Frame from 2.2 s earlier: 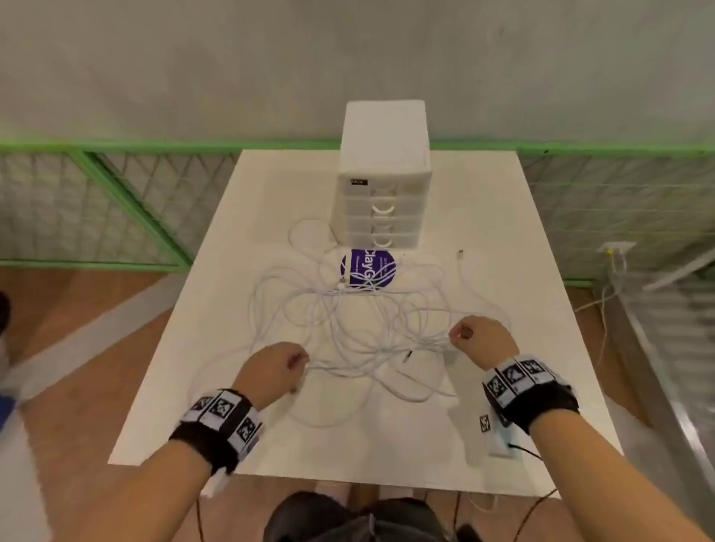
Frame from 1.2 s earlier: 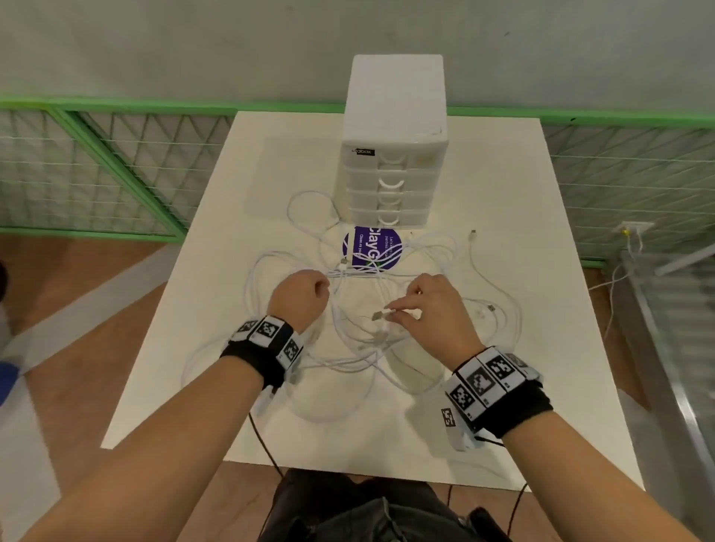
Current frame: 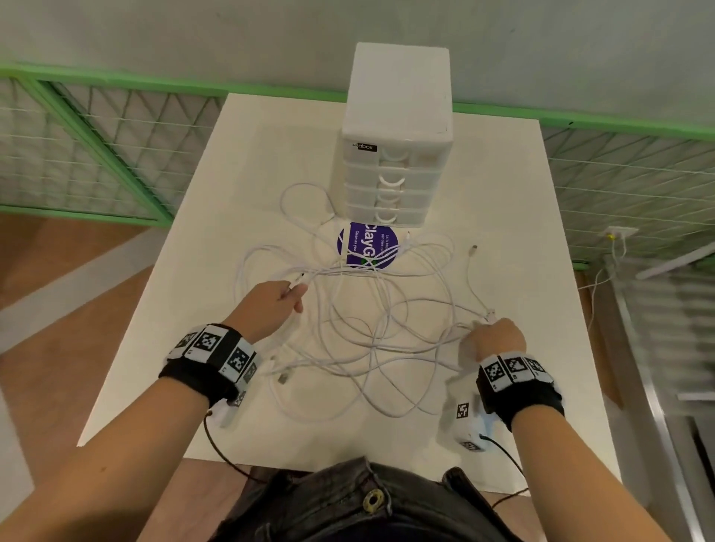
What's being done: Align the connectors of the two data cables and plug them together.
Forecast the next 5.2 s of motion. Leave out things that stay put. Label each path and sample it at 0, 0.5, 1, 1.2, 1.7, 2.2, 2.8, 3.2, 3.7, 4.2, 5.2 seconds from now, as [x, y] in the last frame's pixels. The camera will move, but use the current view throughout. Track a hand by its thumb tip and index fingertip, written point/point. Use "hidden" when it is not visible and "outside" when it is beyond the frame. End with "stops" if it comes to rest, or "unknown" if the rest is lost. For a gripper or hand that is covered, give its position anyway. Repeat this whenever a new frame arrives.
bunch of white data cables: [360, 322] [355, 324] [346, 328] [338, 334] [336, 334] [355, 311] [346, 318] [350, 311] [362, 300] [371, 304] [371, 314]
left hand: [302, 282]/[299, 311] [304, 324]/[303, 342] [269, 339]/[272, 353] [285, 368]/[267, 372] [300, 353]/[281, 344] [293, 268]/[295, 266] [330, 249]/[350, 239] [350, 215]/[360, 214] [333, 163]/[349, 171] [366, 174]/[385, 177] [350, 205]/[369, 210]
right hand: [480, 330]/[484, 330] [458, 334]/[473, 349] [464, 332]/[474, 349] [445, 330]/[462, 338] [444, 309]/[453, 316] [474, 218]/[473, 217] [362, 247]/[357, 253] [393, 226]/[391, 245] [392, 217]/[385, 224] [389, 206]/[380, 203] [389, 219]/[376, 207]

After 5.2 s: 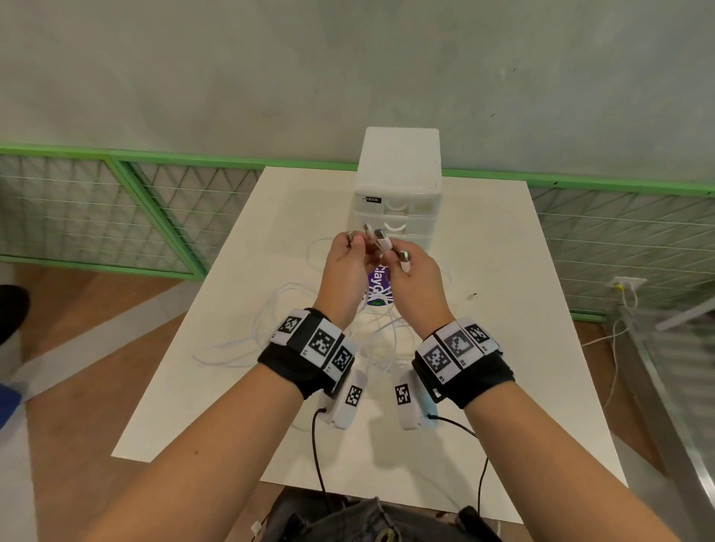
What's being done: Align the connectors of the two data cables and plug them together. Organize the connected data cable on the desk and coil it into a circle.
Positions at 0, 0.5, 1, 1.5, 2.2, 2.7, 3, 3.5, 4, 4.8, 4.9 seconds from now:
bunch of white data cables: [374, 324] [363, 315] [358, 316] [348, 305] [368, 302] [371, 306] [366, 308] [358, 303] [356, 307] [370, 329] [371, 330]
left hand: [357, 237]/[371, 239] [333, 213]/[349, 219] [358, 207]/[368, 224] [309, 159]/[315, 168] [379, 199]/[380, 204] [375, 186]/[378, 190] [377, 172]/[380, 180] [326, 155]/[332, 166] [313, 153]/[320, 163] [327, 214]/[325, 207] [351, 215]/[367, 227]
right hand: [387, 247]/[377, 239] [372, 246]/[359, 260] [378, 231]/[372, 210] [397, 261]/[381, 258] [387, 225]/[384, 195] [359, 232]/[367, 190] [359, 246]/[359, 244] [355, 252]/[367, 223] [358, 246]/[363, 274] [367, 243]/[368, 261] [364, 241]/[366, 259]

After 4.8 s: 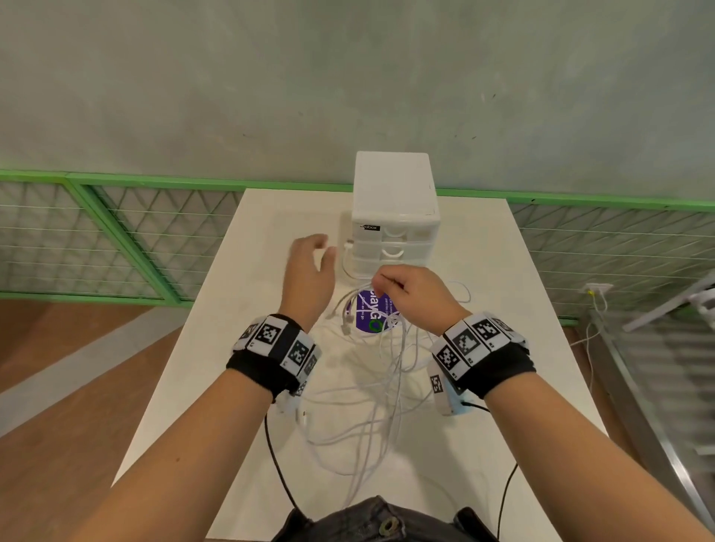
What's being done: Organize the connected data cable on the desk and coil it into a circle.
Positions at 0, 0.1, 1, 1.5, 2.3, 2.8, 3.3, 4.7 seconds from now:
bunch of white data cables: [385, 369] [387, 370] [388, 348] [400, 348] [391, 354] [382, 355] [401, 347] [373, 360]
left hand: [331, 248]/[327, 240] [360, 250]/[376, 261] [336, 186]/[346, 223] [349, 173]/[353, 211] [361, 172]/[372, 202] [321, 163]/[333, 183] [392, 231]/[364, 256] [376, 250]/[367, 247]
right hand: [376, 278]/[377, 295] [374, 276]/[376, 294] [386, 305]/[385, 311] [403, 296]/[435, 247] [371, 272]/[372, 267] [384, 305]/[375, 307] [413, 264]/[406, 255] [393, 304]/[375, 284]

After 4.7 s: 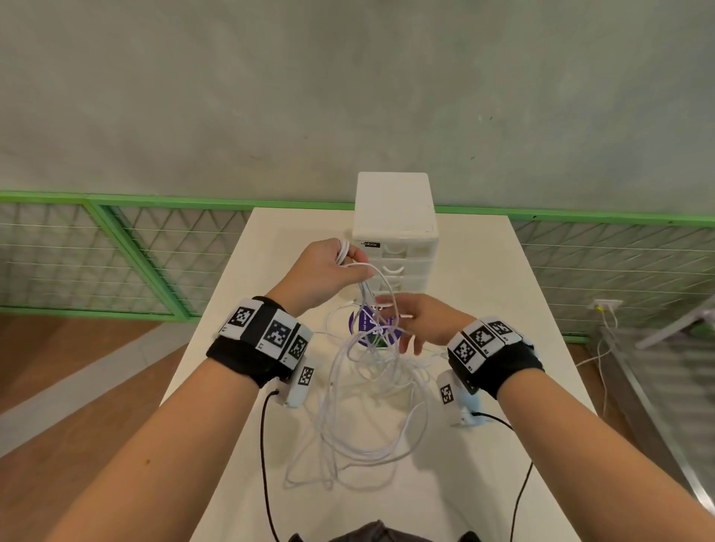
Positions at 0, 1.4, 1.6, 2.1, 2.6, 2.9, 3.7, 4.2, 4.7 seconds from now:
bunch of white data cables: [371, 374] [379, 357] [384, 363] [376, 360] [383, 350] [378, 364] [390, 367] [403, 361] [397, 369]
left hand: [372, 267]/[364, 263] [324, 322]/[294, 322] [330, 318]/[295, 318] [364, 274]/[338, 272] [336, 256]/[312, 270] [371, 255]/[338, 269] [373, 237]/[347, 253] [386, 291]/[366, 330] [358, 197]/[381, 225]
right hand: [391, 319]/[374, 299] [483, 294]/[472, 291] [484, 322]/[482, 324] [387, 336]/[388, 301] [441, 325]/[439, 315] [374, 309]/[378, 295] [365, 291]/[392, 231] [398, 256]/[394, 255] [381, 315]/[381, 323]

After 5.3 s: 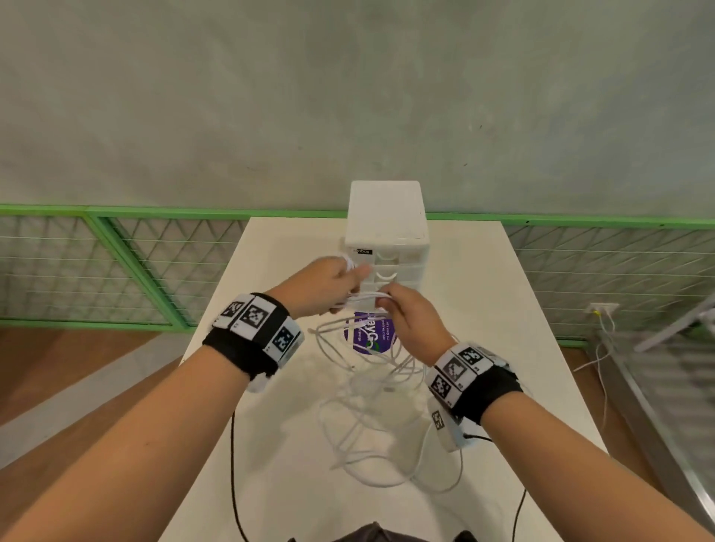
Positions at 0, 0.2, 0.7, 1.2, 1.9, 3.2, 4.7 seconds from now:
bunch of white data cables: [380, 374] [382, 375] [377, 368] [379, 364] [376, 361] [370, 317] [364, 341]
left hand: [370, 266]/[350, 290] [374, 292]/[337, 300] [353, 263]/[344, 293] [357, 284]/[346, 292] [337, 283]/[300, 285] [279, 256]/[268, 276] [331, 252]/[332, 270]
right hand: [380, 299]/[374, 303] [381, 300]/[380, 297] [389, 319]/[384, 299] [387, 315]/[391, 311] [426, 297]/[431, 299] [469, 298]/[456, 287] [401, 276]/[395, 262]

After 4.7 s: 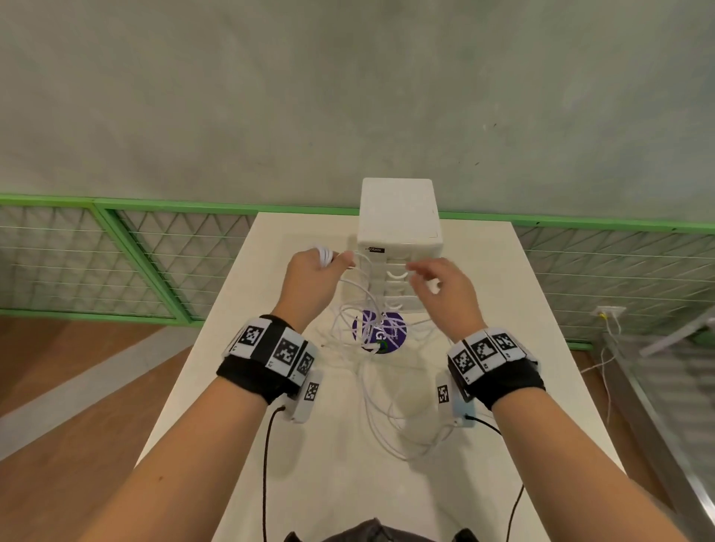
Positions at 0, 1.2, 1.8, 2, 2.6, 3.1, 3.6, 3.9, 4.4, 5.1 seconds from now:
bunch of white data cables: [378, 341] [379, 337] [380, 336] [382, 339] [387, 321] [390, 321] [378, 341] [382, 345] [384, 336] [380, 354]
left hand: [347, 250]/[347, 268] [346, 235]/[337, 256] [356, 242]/[347, 263] [367, 235]/[357, 253] [391, 226]/[384, 249] [379, 225]/[375, 247] [333, 241]/[319, 264] [311, 235]/[296, 260] [326, 268]/[310, 282] [341, 267]/[321, 289]
right hand: [415, 276]/[410, 262] [408, 256]/[400, 252] [420, 273]/[414, 261] [422, 287]/[396, 288] [389, 266]/[386, 267] [400, 258]/[392, 261] [391, 244]/[394, 254] [419, 279]/[417, 304] [421, 220]/[416, 218] [444, 348]/[449, 350]

